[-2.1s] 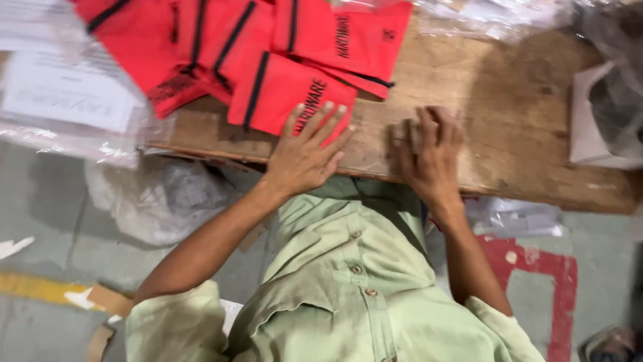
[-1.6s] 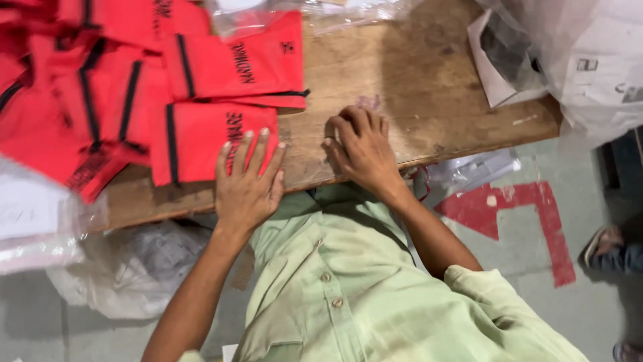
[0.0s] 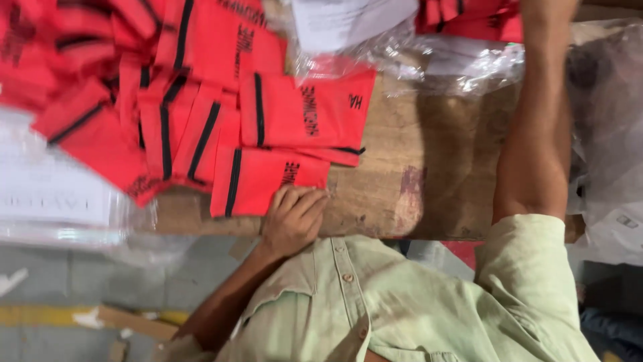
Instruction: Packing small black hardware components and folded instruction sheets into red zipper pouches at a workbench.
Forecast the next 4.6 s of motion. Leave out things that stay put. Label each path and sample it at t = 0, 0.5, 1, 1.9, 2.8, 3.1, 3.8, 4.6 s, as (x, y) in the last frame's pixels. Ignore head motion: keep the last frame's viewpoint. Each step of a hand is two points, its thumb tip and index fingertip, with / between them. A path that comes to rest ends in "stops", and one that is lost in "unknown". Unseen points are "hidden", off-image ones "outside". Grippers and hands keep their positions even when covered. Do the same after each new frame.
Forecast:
red HARDWARE zipper pouch: hidden (445, 95) (391, 130) stops
white printed instruction sheet: hidden hidden hidden hidden (298, 1) (309, 20) (295, 139) (312, 155)
clear plastic sleeve of instruction sheets: (347, 28) (347, 28) (347, 28) (310, 45) outside (298, 78) stops
left hand: (320, 209)/(325, 195) (301, 212)/(306, 201) (307, 212)/(312, 199) (305, 222)/(312, 208) (309, 220)/(317, 207) (309, 218)/(316, 205) (309, 186)/(316, 160) (262, 135)/(249, 115)

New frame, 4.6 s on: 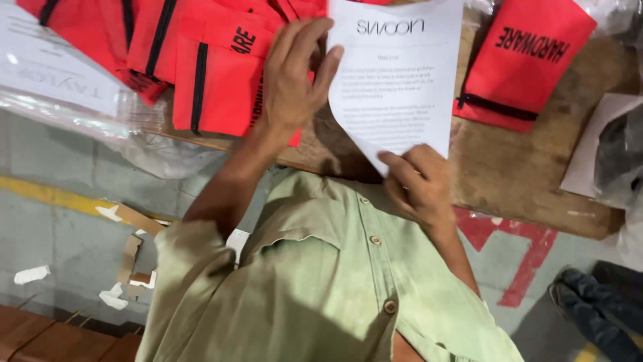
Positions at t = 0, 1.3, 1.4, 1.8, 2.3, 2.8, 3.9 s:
white printed instruction sheet: (394, 85) (453, 148) (483, 144) (527, 118) (480, 104) (420, 101) (388, 95)
left hand: (338, 52)/(326, 24) (378, 170)/(404, 128) (385, 138)/(408, 93) (394, 105)/(422, 76) (386, 177)/(395, 139) (367, 141)/(359, 100) (328, 117)/(335, 81)
right hand: (396, 170)/(386, 156) (508, 174)/(613, 141) (565, 176)/outside (513, 153)/(513, 142) (522, 148)/(527, 129) (468, 136)/(467, 114) (380, 182)/(370, 144)

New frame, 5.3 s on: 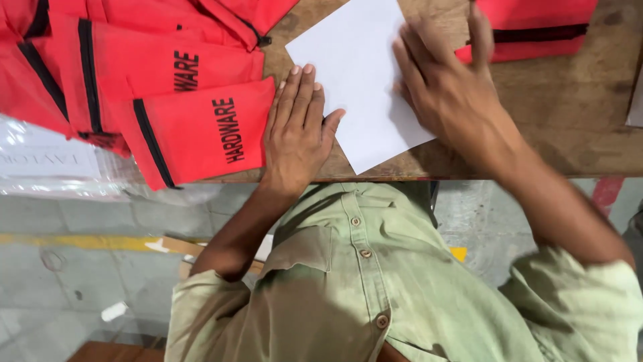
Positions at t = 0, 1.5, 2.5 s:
white printed instruction sheet: (360, 85) (334, 57) (331, 79)
left hand: (340, 111)/(317, 86) (342, 125)/(336, 114) (340, 128)/(306, 97)
right hand: (399, 83)/(401, 37) (407, 68)/(372, 52) (359, 93)/(329, 79)

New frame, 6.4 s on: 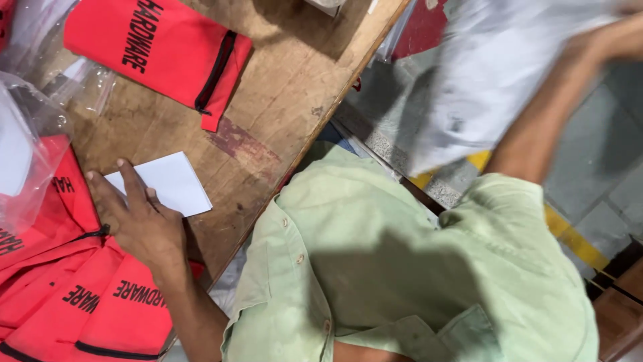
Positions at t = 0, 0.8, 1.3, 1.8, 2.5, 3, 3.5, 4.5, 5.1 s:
red HARDWARE zipper pouch: (161, 50) (161, 50) (161, 50) (161, 50) (143, 96) (135, 124) (132, 138) (143, 116) (129, 124)
white printed instruction sheet: (166, 187) (166, 187) (172, 200) (184, 216) (219, 123) (210, 98) (200, 119) (197, 109) (185, 120)
large white plastic sack: (497, 75) (398, 53) (264, 131) stops
left hand: (146, 191)/(122, 160) (150, 203)/(116, 181) (153, 209)/(114, 200) (128, 225)/(120, 223) (146, 129)/(137, 123) (153, 141)/(137, 125) (152, 125)/(139, 116) (146, 137)/(138, 120) (135, 149)/(120, 139)
right hand: (620, 21)/(617, 41) (414, 32)/(435, 30) (222, 74)/(211, 57) (171, 198)/(172, 182) (210, 125)/(215, 108) (199, 104)/(206, 100) (180, 125)/(188, 119) (188, 145)/(187, 130) (177, 152)/(179, 142)

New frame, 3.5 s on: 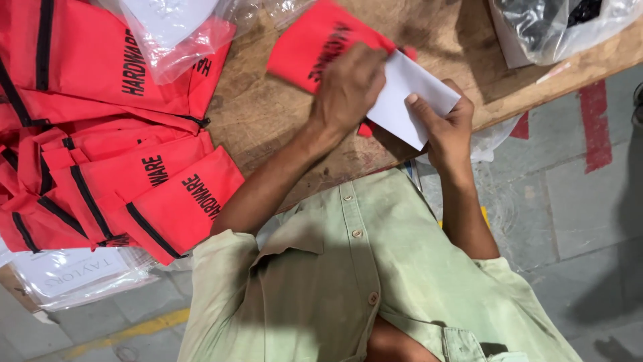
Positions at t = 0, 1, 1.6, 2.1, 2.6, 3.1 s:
red HARDWARE zipper pouch: (323, 50) (356, 47) (346, 44) (336, 62) (355, 82) (350, 84)
white printed instruction sheet: (410, 99) (415, 90) (399, 89) (413, 90) (415, 100) (399, 99)
left hand: (388, 73)/(385, 57) (398, 86)/(406, 69) (386, 89)/(385, 71) (393, 96)/(401, 72) (311, 52)/(299, 22) (304, 50)/(285, 15)
right hand: (411, 95)/(420, 97) (394, 112)/(401, 99) (380, 109)/(391, 103) (395, 101)/(395, 96) (407, 100)/(402, 89) (395, 105)/(391, 99)

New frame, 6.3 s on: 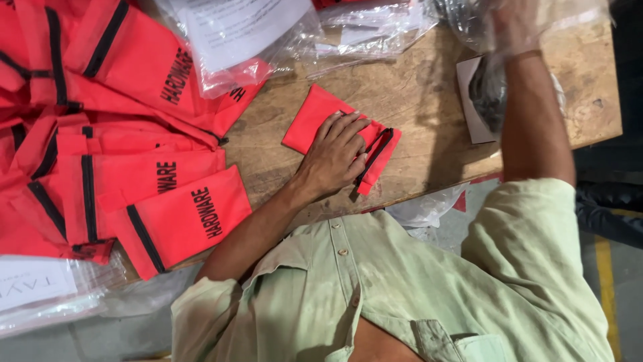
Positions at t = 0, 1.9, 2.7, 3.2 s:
clear plastic bag of hardware parts: (497, 22) hidden outside hidden
left hand: (362, 157)/(359, 147) (364, 154)/(370, 121) (375, 153)/(380, 122) (329, 93)/(364, 82)
right hand: outside (518, 104)/(531, 98) (545, 77)/(547, 61) (463, 68)/(456, 54)

